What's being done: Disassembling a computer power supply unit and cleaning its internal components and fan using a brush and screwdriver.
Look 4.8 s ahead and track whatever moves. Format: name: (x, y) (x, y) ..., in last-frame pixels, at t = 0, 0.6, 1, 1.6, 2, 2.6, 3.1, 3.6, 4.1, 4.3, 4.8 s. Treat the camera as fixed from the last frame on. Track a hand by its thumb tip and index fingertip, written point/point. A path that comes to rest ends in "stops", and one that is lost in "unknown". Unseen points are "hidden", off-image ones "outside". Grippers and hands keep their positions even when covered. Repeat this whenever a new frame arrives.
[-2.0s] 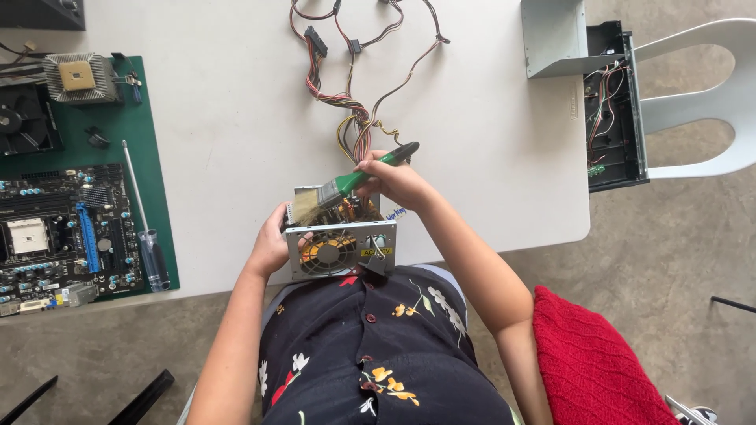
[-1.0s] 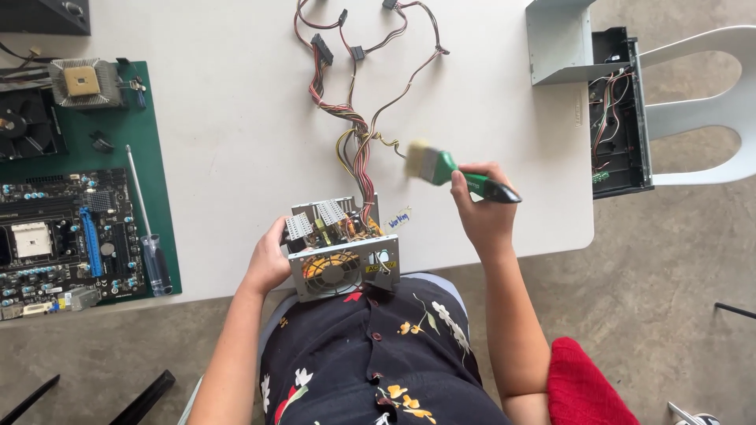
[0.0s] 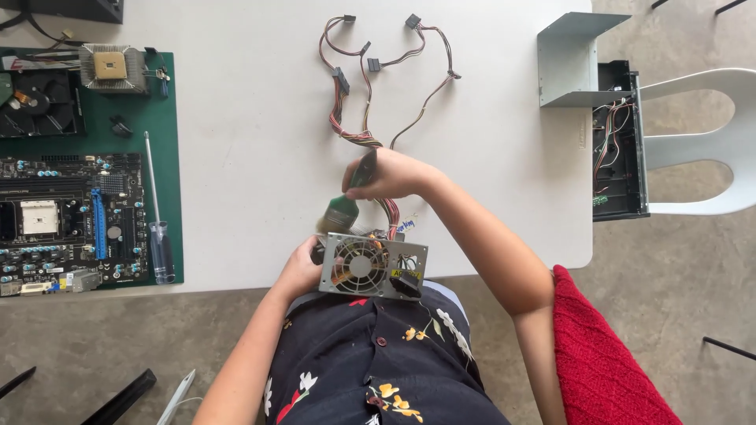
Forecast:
green-handled paintbrush: (347, 201) (354, 202) (369, 201) (441, 143) (427, 212) (358, 226) (374, 216) (362, 245) (349, 241) (318, 229) (381, 254)
power supply metal casing with fan grille: (372, 266) (381, 258) (382, 256) (332, 246) (298, 230) (271, 259) (264, 257) (253, 238) (242, 252) (240, 254) (233, 256)
power supply circuit board with heatsinks and cables: (372, 238) hidden hidden (324, 227) (289, 198) (289, 245) (278, 222) (262, 236) (257, 252) stops
left hand: (352, 257)/(334, 247) (364, 249)/(347, 244) (367, 250)/(350, 244) (317, 248)/(314, 234) (267, 216)/(269, 196) (266, 262)/(266, 214) (251, 223)/(253, 220) (231, 267)/(236, 206) (227, 280)/(223, 228) stops
right hand: (348, 199)/(346, 190) (343, 211)/(356, 196) (354, 205)/(367, 192) (454, 149)/(452, 137) (438, 224)/(436, 212) (370, 244)/(372, 228) (387, 232)/(389, 217) (368, 260)/(369, 249) (363, 247)/(360, 241) (327, 232)/(322, 227) (346, 238)/(332, 224)

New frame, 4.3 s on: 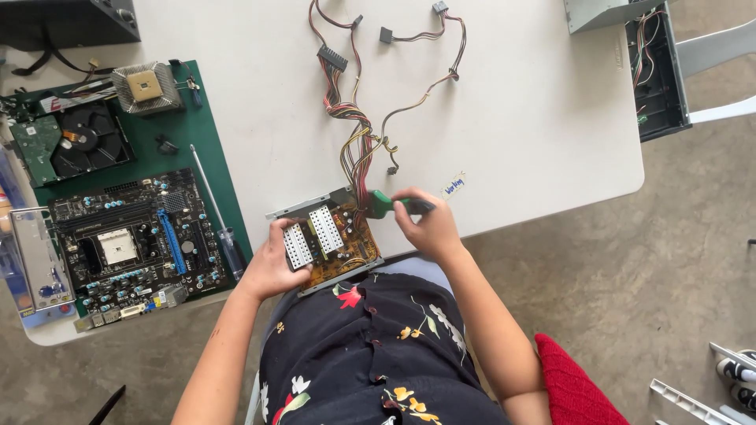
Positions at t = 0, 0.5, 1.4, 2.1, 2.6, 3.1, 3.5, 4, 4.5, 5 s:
green-handled paintbrush: (387, 205) (457, 216) hidden (423, 221) (395, 208) (395, 240) (375, 229) (370, 227) (388, 249) (408, 256)
power supply metal casing with fan grille: (325, 243) (321, 245) (320, 243) (329, 273) (333, 265) (330, 247) (314, 247) (318, 245) (330, 237) (345, 245)
power supply circuit board with heatsinks and cables: (327, 241) (317, 245) (305, 245) (312, 241) (311, 224) (326, 205) (329, 203) (328, 204) (331, 206) (338, 216)
left hand: (310, 270)/(294, 225) (312, 275)/(294, 226) (314, 274)/(293, 231) (322, 260)/(306, 201) (322, 238)/(304, 184) (340, 213)/(326, 160) (349, 204)/(333, 153) (347, 204)/(330, 152) (348, 204)/(328, 154) (351, 221)/(336, 167)
right hand: (396, 206)/(390, 202) (418, 208)/(403, 197) (349, 222)/(347, 210) (355, 235)/(346, 228) (386, 212)/(381, 203) (325, 253)/(313, 250) (307, 228)/(290, 216) (313, 236)/(302, 233) (326, 270)/(326, 274) (349, 283)/(333, 263)

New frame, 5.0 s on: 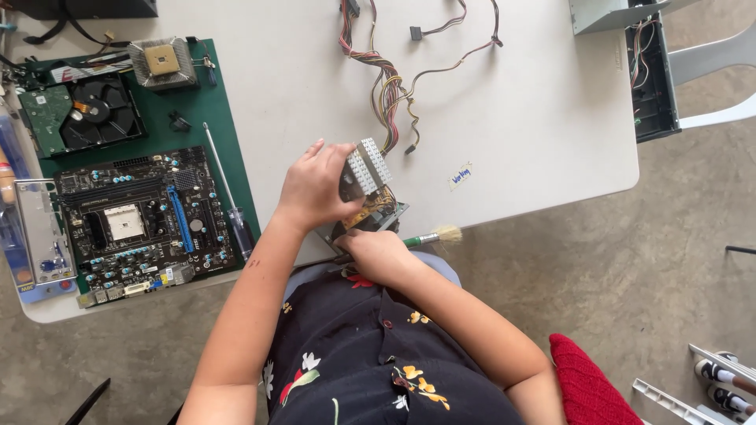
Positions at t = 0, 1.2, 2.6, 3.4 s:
green-handled paintbrush: (418, 240) (452, 220) (325, 197) (319, 211)
power supply metal casing with fan grille: (357, 227) (358, 230) (329, 225) (329, 225)
power supply circuit board with heatsinks and cables: (367, 183) (344, 198) (320, 217) (320, 217)
left hand: (364, 202)/(353, 147) (340, 223)/(328, 208) (330, 230)/(304, 204) (331, 230)/(306, 202)
right hand: (359, 264)/(344, 245) (400, 207)/(393, 192) (315, 204)/(318, 193) (319, 224)/(329, 238)

